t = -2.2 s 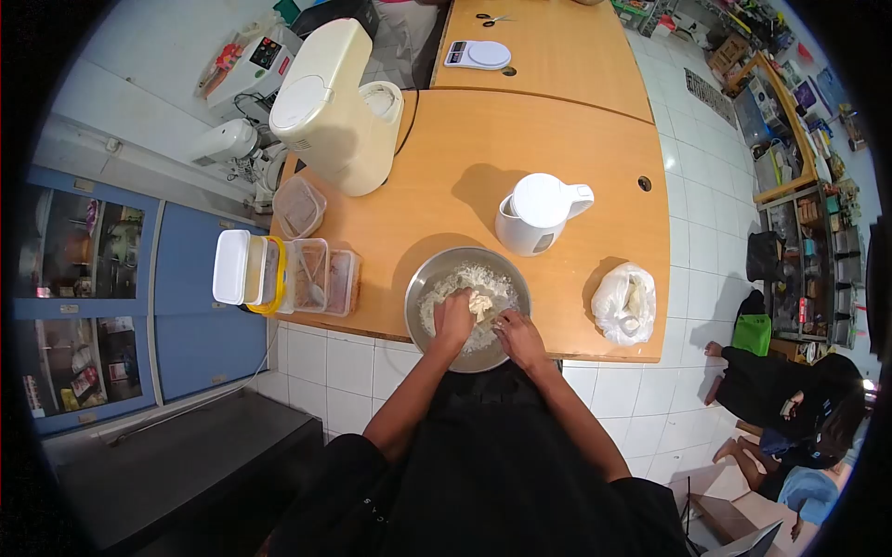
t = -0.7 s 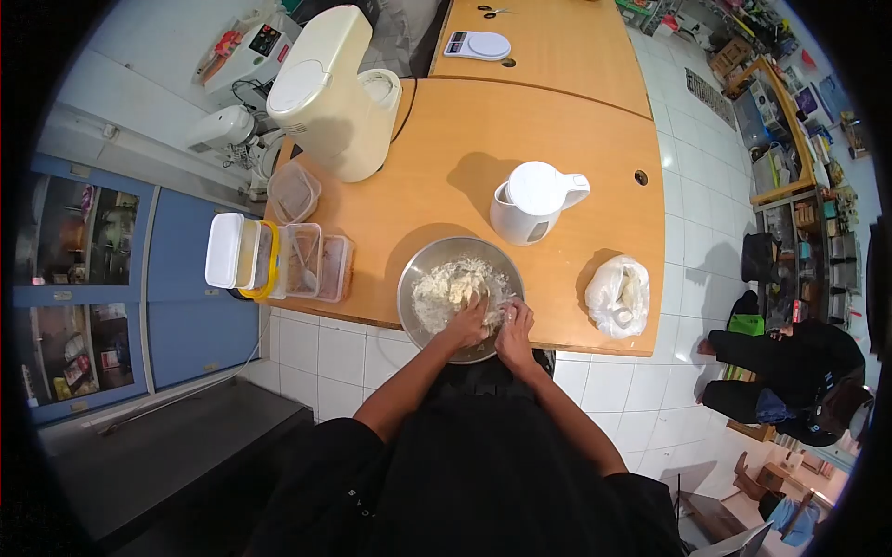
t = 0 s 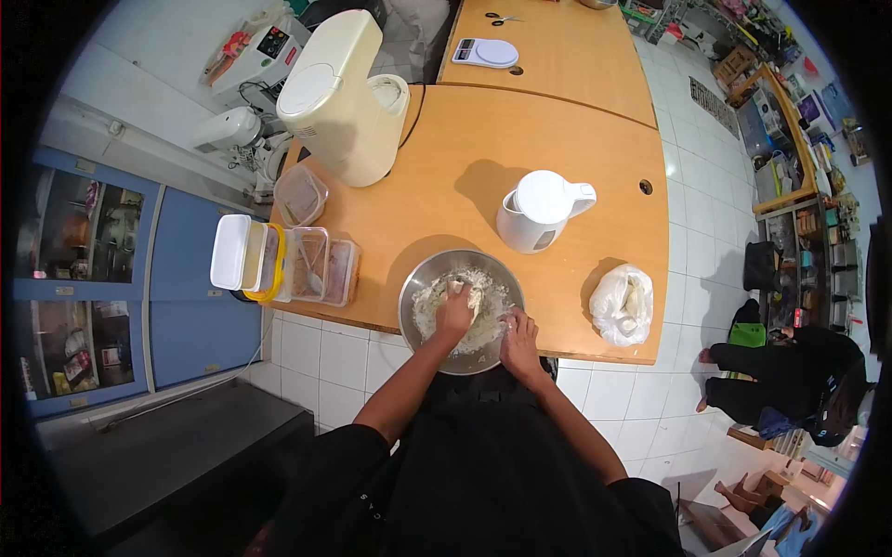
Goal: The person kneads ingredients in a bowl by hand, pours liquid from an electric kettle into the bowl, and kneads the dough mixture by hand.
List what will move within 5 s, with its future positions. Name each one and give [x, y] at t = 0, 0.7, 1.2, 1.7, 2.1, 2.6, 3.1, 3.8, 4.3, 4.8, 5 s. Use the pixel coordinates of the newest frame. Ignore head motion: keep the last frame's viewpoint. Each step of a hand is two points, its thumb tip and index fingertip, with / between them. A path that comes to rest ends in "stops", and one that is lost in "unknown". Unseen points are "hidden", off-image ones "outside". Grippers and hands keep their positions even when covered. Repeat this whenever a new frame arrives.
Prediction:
stainless steel mixing bowl: [461, 312] [462, 311] [469, 301] [471, 303] [474, 300] [476, 295] stops
lump of pale dough: [467, 298] [470, 311] [485, 299] [485, 329] [481, 311] [483, 295] [485, 280] [478, 307] [482, 320] [477, 289] [480, 290]
left hand: [470, 310]/[467, 284] [468, 327]/[472, 298] [475, 306]/[483, 282] [482, 346]/[489, 316] [482, 308]/[487, 295] [481, 307]/[480, 279] [485, 299]/[486, 264] [473, 317]/[482, 290] [484, 343]/[493, 307] [474, 305]/[485, 272] [475, 303]/[481, 268]
right hand: [510, 338]/[503, 317] [502, 361]/[504, 337] [515, 351]/[507, 345] [521, 300]/[531, 269] [530, 307]/[538, 276] [529, 308]/[542, 280] [528, 313]/[542, 282] stops

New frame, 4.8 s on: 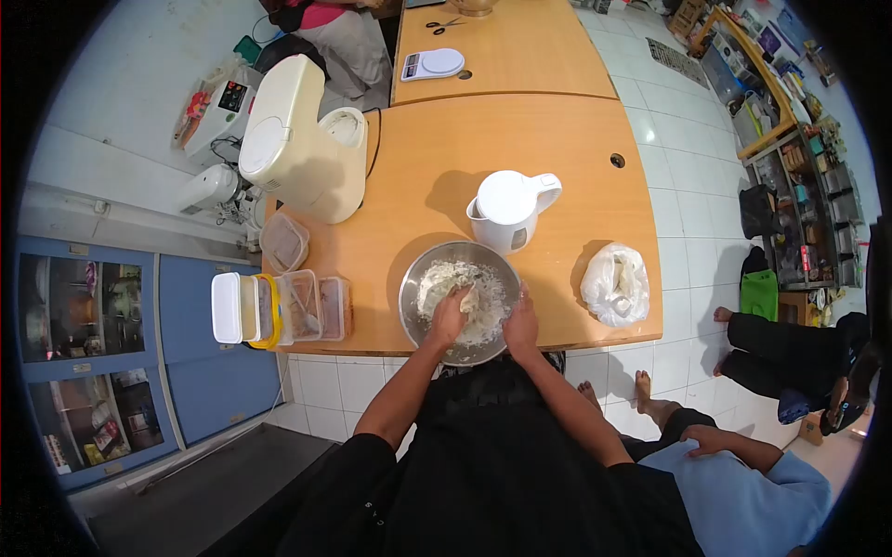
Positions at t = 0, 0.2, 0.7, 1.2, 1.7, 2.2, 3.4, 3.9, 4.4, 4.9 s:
lump of pale dough: [464, 299] [466, 301] [464, 309] [453, 313] [464, 333] [463, 304] [471, 321] [460, 289] [474, 335] [470, 291]
left hand: [464, 316]/[468, 282] [464, 314]/[462, 279] [461, 335]/[465, 296] [464, 334]/[457, 299] [461, 347]/[464, 326] [470, 304]/[470, 293] [478, 328]/[477, 307] [463, 298]/[460, 269] [479, 339]/[483, 316] [469, 308]/[466, 277]

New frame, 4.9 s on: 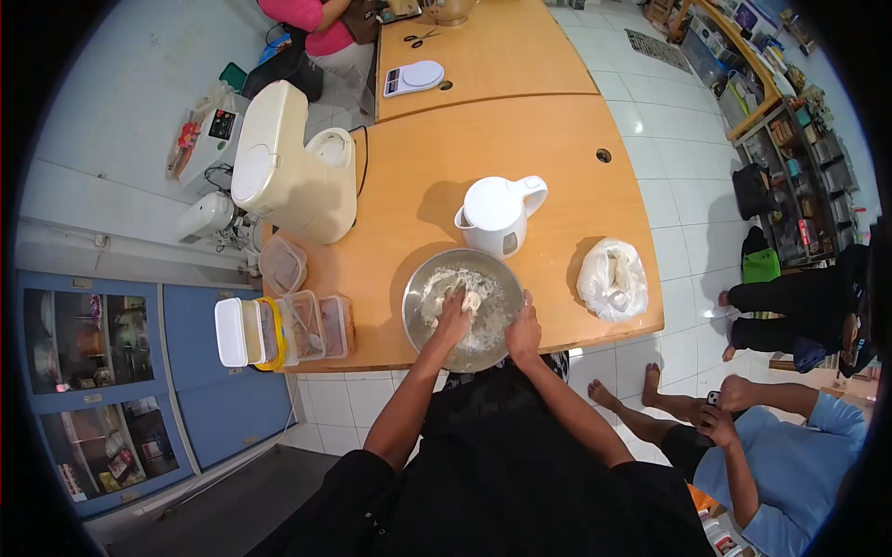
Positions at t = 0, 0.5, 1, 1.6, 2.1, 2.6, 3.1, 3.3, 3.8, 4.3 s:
lump of pale dough: [467, 299] [472, 303] [471, 315] [471, 321] [467, 311] [476, 329] [482, 343] [478, 328] [465, 304] [470, 336]
left hand: [467, 316]/[462, 286] [474, 325]/[475, 284] [471, 337]/[472, 296] [476, 338]/[474, 303] [468, 321]/[463, 298] [474, 342]/[481, 308] [483, 356]/[487, 327] [486, 334]/[485, 315] [466, 295]/[458, 279] [474, 342]/[481, 320]

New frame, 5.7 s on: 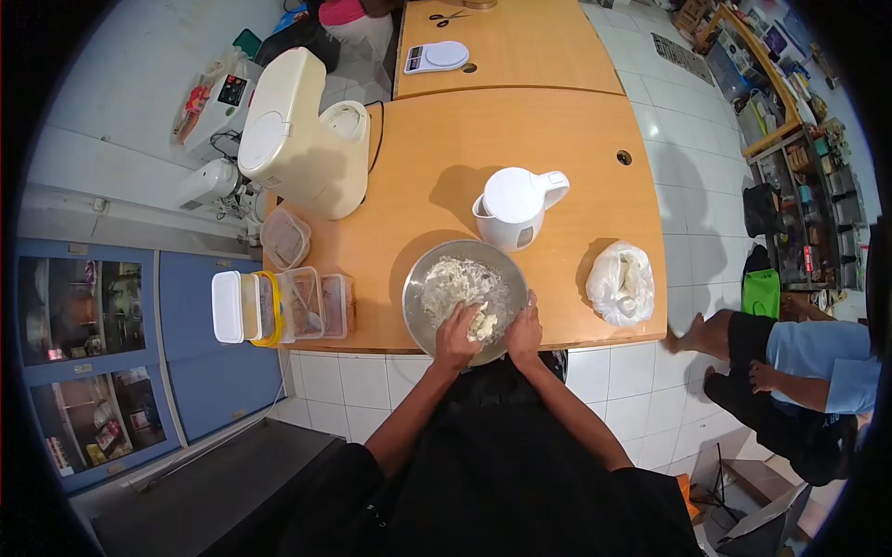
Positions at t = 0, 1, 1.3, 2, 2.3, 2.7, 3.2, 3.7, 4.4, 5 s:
lump of pale dough: [477, 323] [454, 311] [453, 309] [472, 315] [468, 322] [470, 311] [468, 301] [468, 317] [470, 327] [477, 320]
left hand: [475, 339]/[477, 304] [457, 324]/[461, 297] [464, 323]/[466, 299] [464, 330]/[467, 302] [465, 342]/[470, 309] [467, 345]/[481, 322] [478, 315]/[475, 284] [466, 328]/[456, 298] [471, 338]/[471, 311] [486, 328]/[485, 303]

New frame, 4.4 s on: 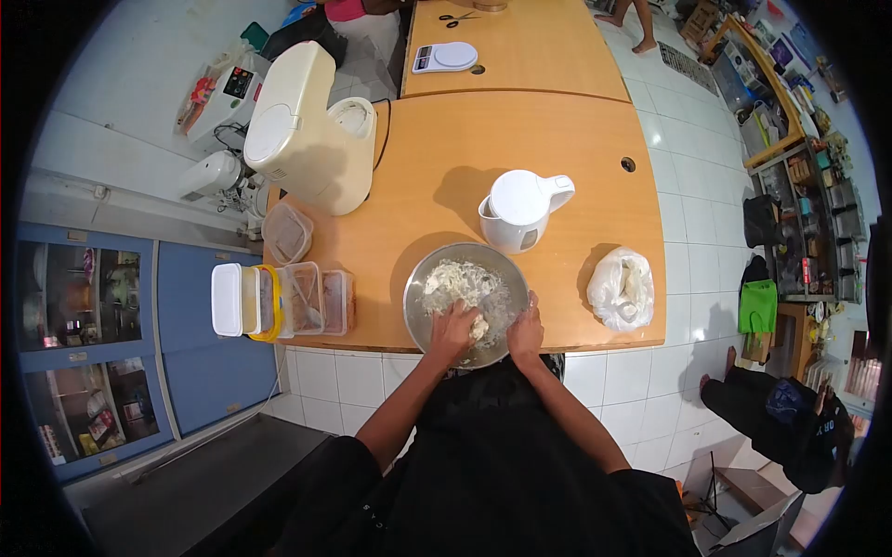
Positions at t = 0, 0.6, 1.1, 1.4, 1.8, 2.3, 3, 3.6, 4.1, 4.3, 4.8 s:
lump of pale dough: [471, 327] [478, 321] [472, 288] [488, 315] [476, 327] [481, 332] [476, 314] [486, 318] [478, 331] [476, 323] [475, 285]
left hand: [472, 338]/[473, 311] [486, 329]/[486, 304] [480, 291]/[475, 271] [485, 322]/[486, 303] [477, 342]/[479, 306] [479, 343]/[479, 317] [478, 330]/[481, 299] [485, 333]/[490, 308] [475, 343]/[482, 315] [475, 328]/[484, 310] [474, 308]/[474, 270]

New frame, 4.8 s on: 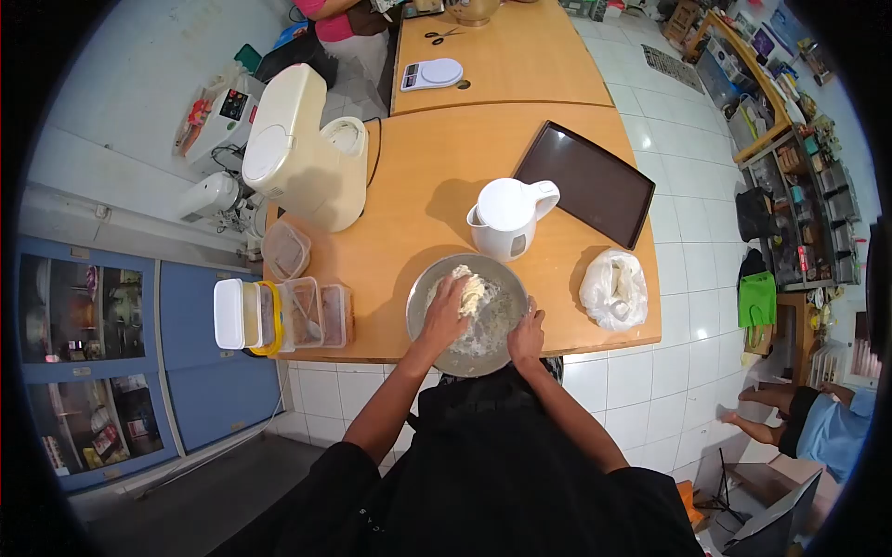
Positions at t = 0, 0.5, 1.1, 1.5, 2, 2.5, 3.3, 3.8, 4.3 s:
lump of pale dough: [467, 291] [470, 316] [475, 322] [475, 313] [478, 301] [465, 317] [470, 317] [463, 319] [463, 321]
left hand: [467, 314]/[465, 276] [472, 335]/[476, 307] [473, 341]/[479, 310] [468, 342]/[478, 313] [477, 314]/[487, 291] [462, 325]/[455, 310] [465, 326]/[483, 301] [464, 333]/[458, 313] [462, 332]/[470, 300]

